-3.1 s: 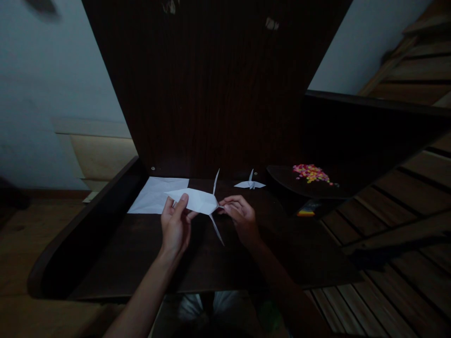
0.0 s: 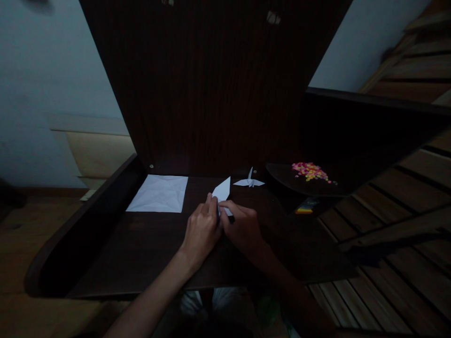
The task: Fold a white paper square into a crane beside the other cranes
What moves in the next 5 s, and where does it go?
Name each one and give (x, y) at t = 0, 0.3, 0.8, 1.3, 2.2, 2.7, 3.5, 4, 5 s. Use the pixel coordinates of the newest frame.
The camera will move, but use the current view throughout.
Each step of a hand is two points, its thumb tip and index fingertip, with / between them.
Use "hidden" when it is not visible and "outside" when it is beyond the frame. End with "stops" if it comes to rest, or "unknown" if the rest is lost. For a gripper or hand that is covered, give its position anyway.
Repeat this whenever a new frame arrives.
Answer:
large white folded origami paper: (221, 199) (221, 203) (221, 204) (223, 203) (213, 215) (217, 206) (216, 199) (218, 196) (222, 203)
left hand: (220, 220)/(223, 201) (221, 217)/(220, 198) (213, 213)/(217, 196) (208, 210)/(210, 201) (211, 206)/(204, 193) (220, 214)/(217, 211) (204, 201)/(206, 196) (206, 200)/(206, 200) (209, 225)/(210, 210)
right hand: (223, 210)/(215, 209) (226, 208)/(219, 207) (234, 203)/(231, 203) (239, 202)/(237, 200) (226, 216)/(218, 213) (231, 200)/(226, 202) (231, 200)/(229, 201) (229, 197)/(229, 205) (229, 219)/(233, 218)

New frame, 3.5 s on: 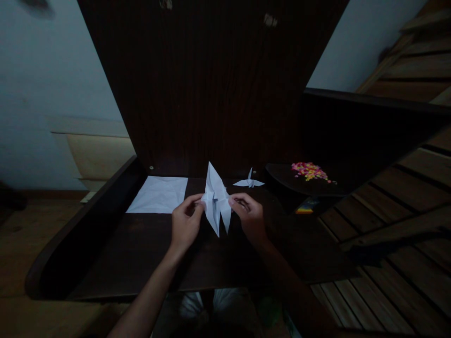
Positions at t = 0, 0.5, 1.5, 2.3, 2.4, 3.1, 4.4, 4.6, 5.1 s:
large white folded origami paper: (216, 199) (218, 196) (222, 203) (214, 212) (214, 214) (210, 228) (209, 225) (212, 222) (216, 212)
left hand: (204, 202)/(206, 197) (206, 200)/(206, 200) (210, 225)/(210, 211) (203, 224)/(203, 196) (205, 224)/(205, 201) (201, 236)/(207, 221) (202, 253)/(212, 215) (207, 241)/(211, 210) (214, 220)/(211, 206)
right hand: (231, 200)/(229, 201) (229, 198)/(229, 205) (229, 219)/(233, 218) (229, 224)/(224, 207) (225, 215)/(224, 211) (224, 222)/(224, 208) (223, 218)/(226, 215) (226, 215)/(229, 212) (227, 208)/(227, 205)

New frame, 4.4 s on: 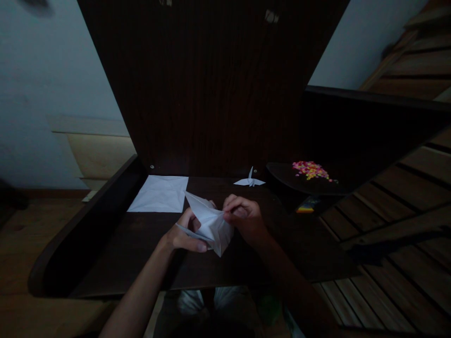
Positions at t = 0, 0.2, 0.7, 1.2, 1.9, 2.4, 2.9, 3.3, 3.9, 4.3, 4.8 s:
large white folded origami paper: (210, 223) (213, 220) (217, 211) (225, 212) (218, 204) (219, 202) (219, 207) (217, 203) (214, 202) stops
left hand: (203, 251)/(213, 214) (208, 240)/(211, 209) (214, 219)/(211, 205) (212, 213)/(208, 213) (199, 199)/(197, 198) (210, 213)/(204, 193) (211, 210)/(214, 210) (202, 203)/(203, 205) (203, 204)/(203, 210) stops
right hand: (224, 217)/(227, 214) (226, 214)/(229, 211) (227, 207)/(228, 204) (230, 205)/(232, 207) (231, 198)/(231, 197) (231, 196)/(236, 193) (228, 202)/(233, 195) (231, 199)/(236, 193) (214, 213)/(210, 211) (216, 211)/(220, 207) (227, 205)/(225, 209)

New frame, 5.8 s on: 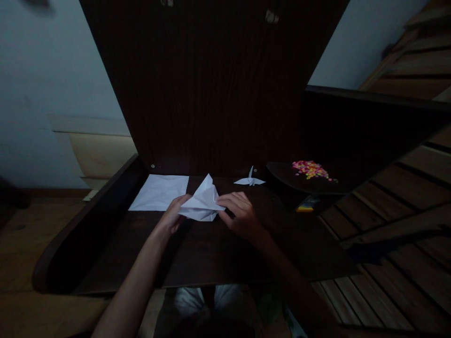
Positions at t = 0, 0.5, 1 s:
large white folded origami paper: (204, 202) (217, 205) (218, 197)
left hand: (194, 196)/(194, 200) (210, 204)/(199, 196) (214, 206)/(210, 202)
right hand: (219, 210)/(216, 206) (225, 198)/(227, 205) (225, 199)/(224, 203)

